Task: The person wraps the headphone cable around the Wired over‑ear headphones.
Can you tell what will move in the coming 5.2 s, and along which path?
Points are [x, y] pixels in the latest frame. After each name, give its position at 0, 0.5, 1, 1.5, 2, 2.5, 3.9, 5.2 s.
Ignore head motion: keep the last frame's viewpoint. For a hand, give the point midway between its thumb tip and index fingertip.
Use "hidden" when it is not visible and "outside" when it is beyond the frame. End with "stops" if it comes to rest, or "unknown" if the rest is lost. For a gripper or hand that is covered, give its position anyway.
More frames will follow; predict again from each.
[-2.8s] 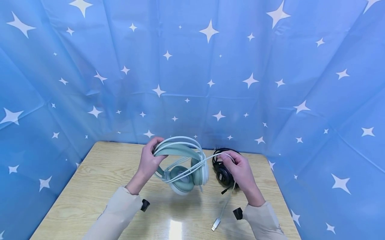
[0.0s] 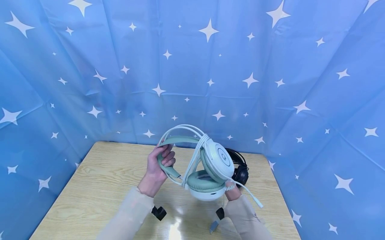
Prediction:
white and mint-green wired over-ear headphones: [199, 164] [199, 159] [197, 151] [194, 146] [191, 144] [186, 143] [178, 152] [180, 171]
left hand: [170, 147] [169, 144] [167, 144] [166, 143] [163, 141] [163, 140] [166, 145] [173, 151]

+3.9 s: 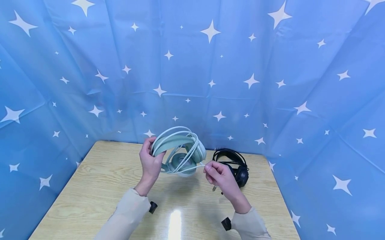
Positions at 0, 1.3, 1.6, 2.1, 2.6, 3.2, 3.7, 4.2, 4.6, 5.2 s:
white and mint-green wired over-ear headphones: [179, 152] [181, 171] [181, 173] [182, 175] [187, 181] [189, 179] [190, 177] [189, 177] [184, 181] [187, 173]
left hand: [167, 144] [174, 150] [174, 151] [175, 155] [182, 156] [186, 153] [187, 153] [184, 150] [183, 153] [174, 154]
right hand: [211, 171] [218, 167] [218, 165] [216, 164] [210, 163] [212, 163] [212, 160] [207, 164] [204, 167] [207, 163]

